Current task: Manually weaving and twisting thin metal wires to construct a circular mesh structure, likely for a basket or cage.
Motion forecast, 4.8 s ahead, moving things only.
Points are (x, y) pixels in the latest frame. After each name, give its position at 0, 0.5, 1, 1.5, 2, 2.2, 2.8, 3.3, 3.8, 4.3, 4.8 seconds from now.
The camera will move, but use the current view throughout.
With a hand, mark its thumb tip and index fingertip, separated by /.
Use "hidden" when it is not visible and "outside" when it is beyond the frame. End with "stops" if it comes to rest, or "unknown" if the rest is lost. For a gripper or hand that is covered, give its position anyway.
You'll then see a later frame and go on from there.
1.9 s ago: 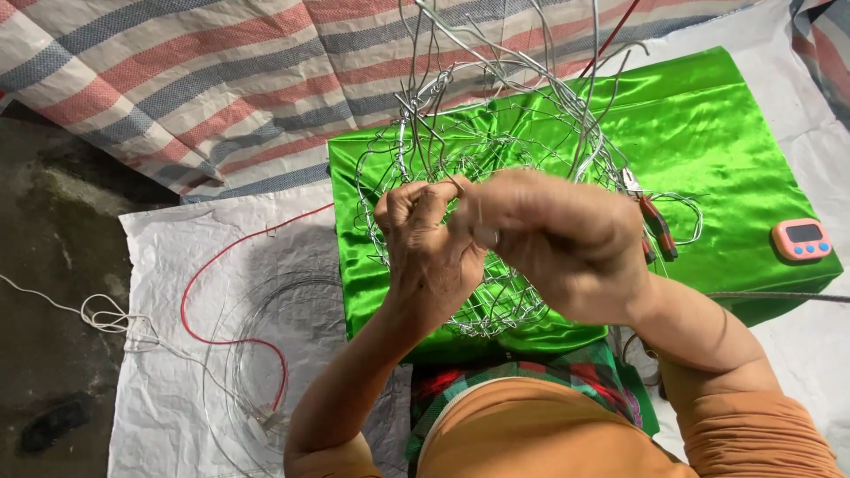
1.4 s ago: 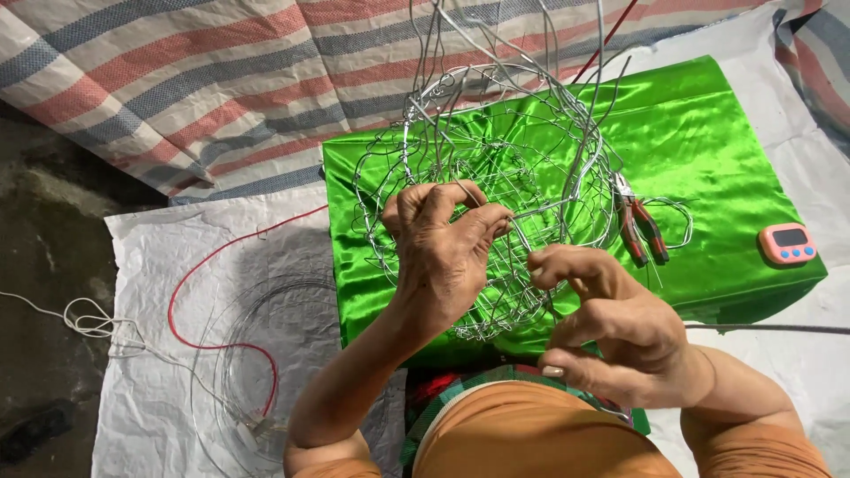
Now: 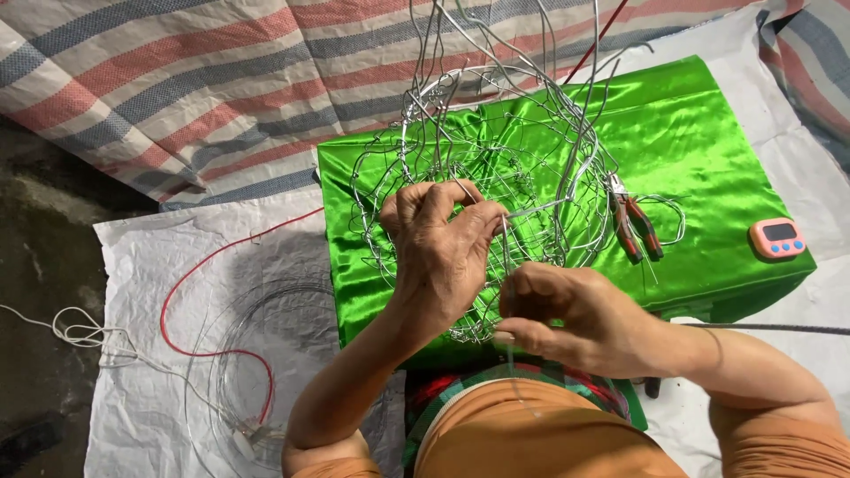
left hand: (505, 208)/(502, 212) (508, 207)/(503, 207) (513, 215)/(511, 211) (515, 216)/(513, 214) (511, 219)/(512, 219) (508, 219)/(512, 216) (507, 218)/(509, 216) (511, 227)/(512, 223) (515, 228)/(507, 221) (515, 232)/(512, 217) (508, 230)/(507, 219)
right hand: (502, 332)/(508, 324) (523, 284)/(514, 281) (514, 294)/(504, 284) (508, 312)/(505, 296) (510, 291)/(501, 295) (507, 295)/(504, 297) (513, 347)/(508, 329) (533, 299)/(532, 322) (580, 280)/(538, 255) (509, 250)/(520, 254) (507, 255)/(533, 250)

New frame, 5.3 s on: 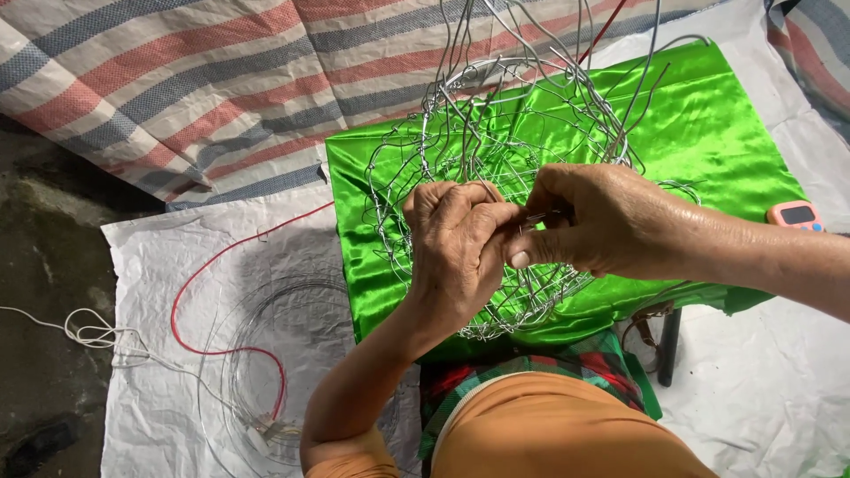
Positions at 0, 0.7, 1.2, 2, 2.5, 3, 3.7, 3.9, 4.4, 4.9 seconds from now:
silver wire mesh basket: (497, 194) (500, 194) (503, 195) (500, 194) (505, 192) (501, 194) (503, 193) (506, 197) (517, 195) (520, 193)
left hand: (524, 222)/(521, 213) (499, 216)/(517, 186) (518, 220)/(520, 211) (521, 211)/(516, 198) (551, 234)/(523, 206) (552, 229)/(533, 199) (538, 215)/(529, 210) (541, 219)/(530, 212) (541, 245)/(525, 241) (544, 253)/(522, 243)
right hand: (515, 267)/(540, 239) (524, 261)/(547, 229) (523, 264)/(550, 228) (524, 228)/(533, 205) (510, 196)/(499, 146) (497, 159)/(491, 185) (462, 110)/(464, 112) (466, 105)/(462, 106) (496, 135)/(487, 147) (525, 139)/(509, 150)

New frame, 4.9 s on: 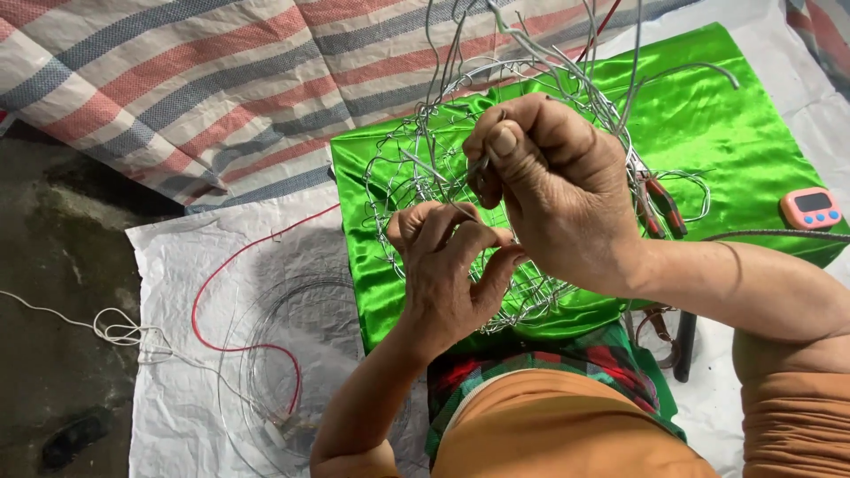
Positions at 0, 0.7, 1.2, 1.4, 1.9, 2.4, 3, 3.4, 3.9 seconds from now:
silver wire mesh basket: (501, 193) (509, 187) (497, 194) (498, 201) (497, 199) (490, 196) (500, 196) (505, 189) (534, 188)
left hand: (531, 252)/(508, 242) (532, 254)/(522, 218) (520, 243)/(503, 239) (531, 239)/(509, 206) (528, 237)/(511, 222) (530, 233)/(512, 224) (501, 235)/(494, 218) (506, 212)/(496, 193) (495, 215)/(480, 191)
right hand: (497, 140)/(483, 152) (504, 182)/(485, 115) (569, 290)/(534, 272) (544, 208)/(501, 169) (513, 197)/(491, 196) (565, 212)/(526, 192) (449, 188)/(430, 145) (471, 174)/(437, 121) (610, 214)/(606, 179)

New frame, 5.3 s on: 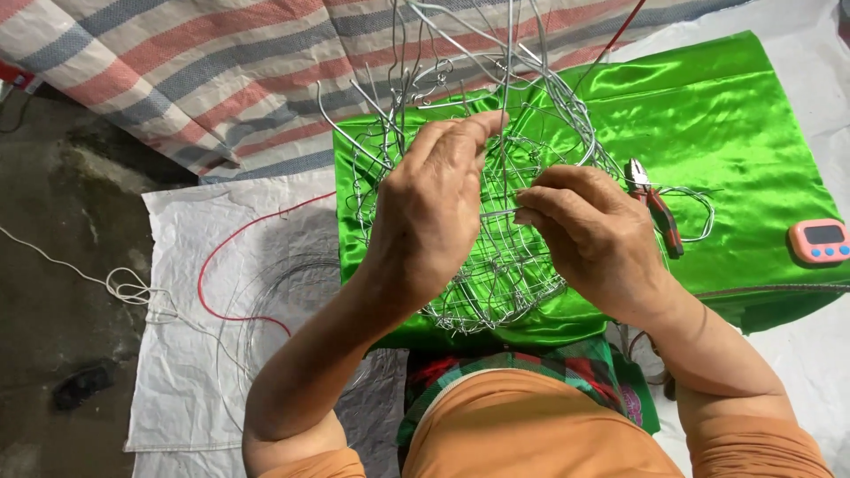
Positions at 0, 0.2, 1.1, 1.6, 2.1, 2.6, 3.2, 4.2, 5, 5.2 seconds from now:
silver wire mesh basket: (486, 197) (476, 193) (470, 190) (470, 192) (463, 196) (461, 197) (451, 195) (460, 197) (463, 194) (456, 193)
left hand: (475, 159)/(490, 110) (466, 140)/(483, 105) (464, 142)/(468, 122) (466, 142)/(468, 108) (478, 138)/(467, 110) (483, 139)/(482, 119) (450, 282)/(443, 233) (493, 237)/(462, 191) (460, 220)/(474, 201) (463, 224)/(473, 207)
right hand: (528, 211)/(522, 197) (524, 211)/(519, 194) (520, 181)/(518, 174) (495, 206)/(494, 166) (505, 211)/(484, 181) (487, 210)/(472, 192) (473, 177)/(456, 138) (474, 157)/(457, 140) (454, 252)/(428, 235) (442, 316)/(426, 294)

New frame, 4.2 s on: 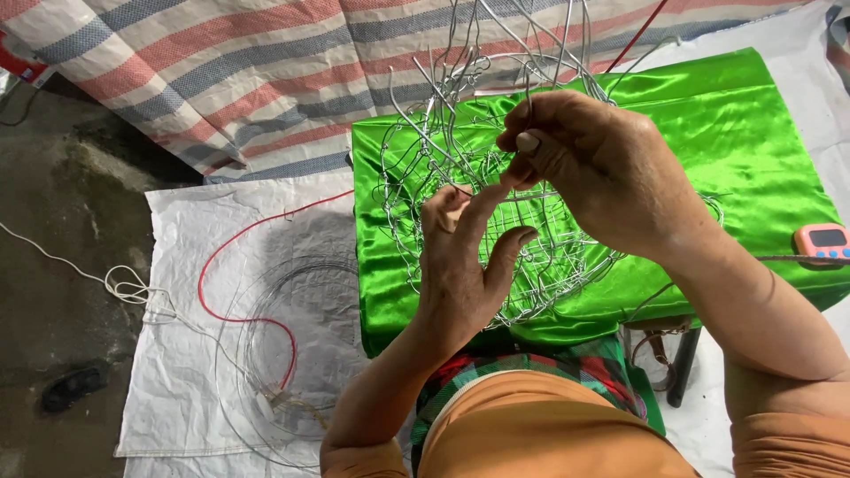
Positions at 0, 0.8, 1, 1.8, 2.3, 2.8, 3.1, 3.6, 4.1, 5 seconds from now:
left hand: (531, 232)/(504, 185) (492, 216)/(508, 198) (499, 219)/(510, 202) (499, 217)/(510, 204) (497, 224)/(504, 208) (494, 218)/(502, 206) (491, 216)/(501, 202) (501, 214)/(511, 204) (498, 221)/(508, 208) (512, 228)/(518, 210)
right hand: (525, 148)/(507, 132) (506, 242)/(486, 223) (489, 307)/(475, 285) (543, 260)/(539, 174) (535, 272)/(513, 201) (540, 255)/(535, 204) (567, 270)/(522, 255) (564, 303)/(525, 277) (578, 307)/(574, 297) (560, 270)/(559, 267)

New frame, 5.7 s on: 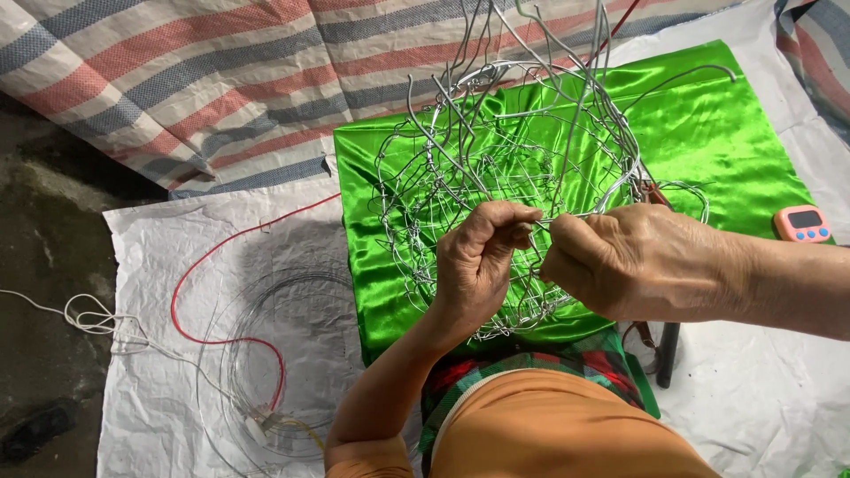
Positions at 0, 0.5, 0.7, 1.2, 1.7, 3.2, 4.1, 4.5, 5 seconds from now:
right hand: (571, 254)/(571, 260) (592, 221)/(592, 201) (568, 242)/(536, 214) (548, 262)/(537, 230) (547, 250)/(546, 230) (543, 277)/(543, 218) (541, 270)/(540, 256) (541, 261)/(536, 253) (553, 258)/(564, 217)

